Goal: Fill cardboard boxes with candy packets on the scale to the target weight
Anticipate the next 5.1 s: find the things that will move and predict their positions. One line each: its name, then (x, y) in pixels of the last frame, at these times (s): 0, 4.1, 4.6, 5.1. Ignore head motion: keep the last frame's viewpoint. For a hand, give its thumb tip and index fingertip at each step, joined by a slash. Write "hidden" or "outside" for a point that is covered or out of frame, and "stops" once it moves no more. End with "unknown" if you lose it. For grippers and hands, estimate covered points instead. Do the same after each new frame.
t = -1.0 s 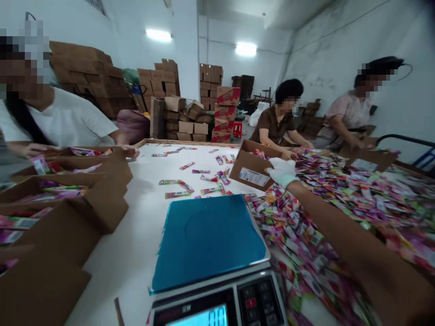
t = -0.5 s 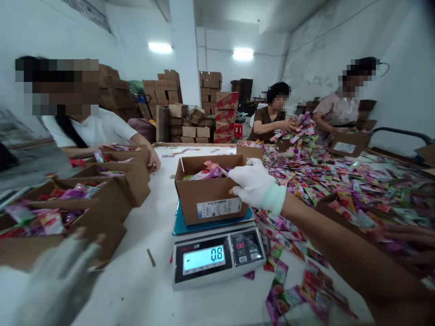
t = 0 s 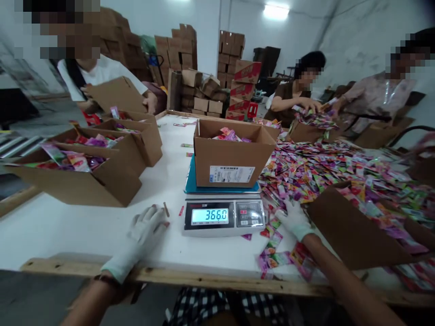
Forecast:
bunch of green and red candy packets: hidden (247, 108) (247, 133) (247, 133)
right hand: (277, 206)/(281, 203) (271, 105)/(271, 99) (299, 191)/(299, 192) (304, 178)/(305, 177)

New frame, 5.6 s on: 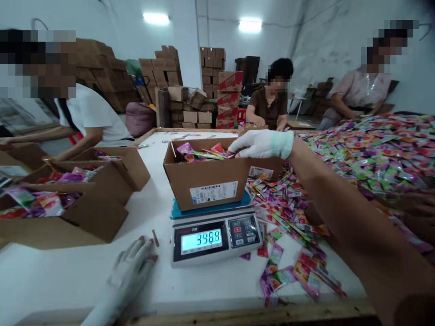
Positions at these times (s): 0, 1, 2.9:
open cardboard candy box: (381, 235) (381, 235) (209, 174)
left hand: (148, 253)/(152, 243) (162, 182)/(158, 167) (124, 252)/(129, 235)
right hand: (237, 158)/(229, 155) (281, 217)/(278, 219) (220, 169)/(223, 156)

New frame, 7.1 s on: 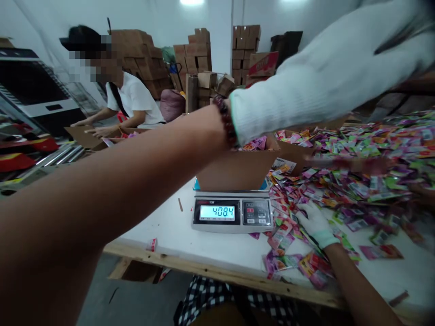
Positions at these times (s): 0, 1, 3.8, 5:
open cardboard candy box: (291, 156) (291, 156) (247, 142) (238, 151)
left hand: (397, 47)/(345, 79) (263, 101)/(259, 111) unknown
right hand: (296, 210)/(294, 209) (295, 209)/(293, 209) (269, 145)/(275, 144) unknown

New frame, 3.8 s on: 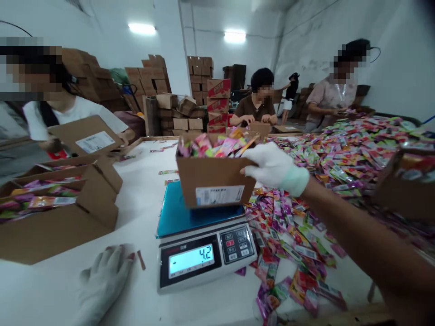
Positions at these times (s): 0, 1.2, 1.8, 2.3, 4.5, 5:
open cardboard candy box: (216, 172) (209, 181) (209, 181) (209, 181) hidden hidden
open cardboard candy box: hidden (252, 154) (252, 154) (252, 154) (262, 158) (202, 183)
orange and white candy packet: hidden hidden (222, 158) (286, 146) hidden hidden

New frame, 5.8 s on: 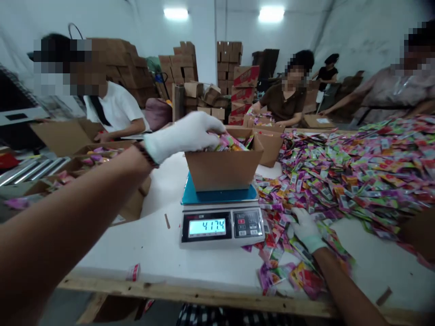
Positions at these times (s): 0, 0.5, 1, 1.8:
bunch of orange and purple candy packets: (223, 142) (220, 133) hidden hidden
left hand: (218, 138)/(220, 135) (216, 128)/(213, 128) unknown

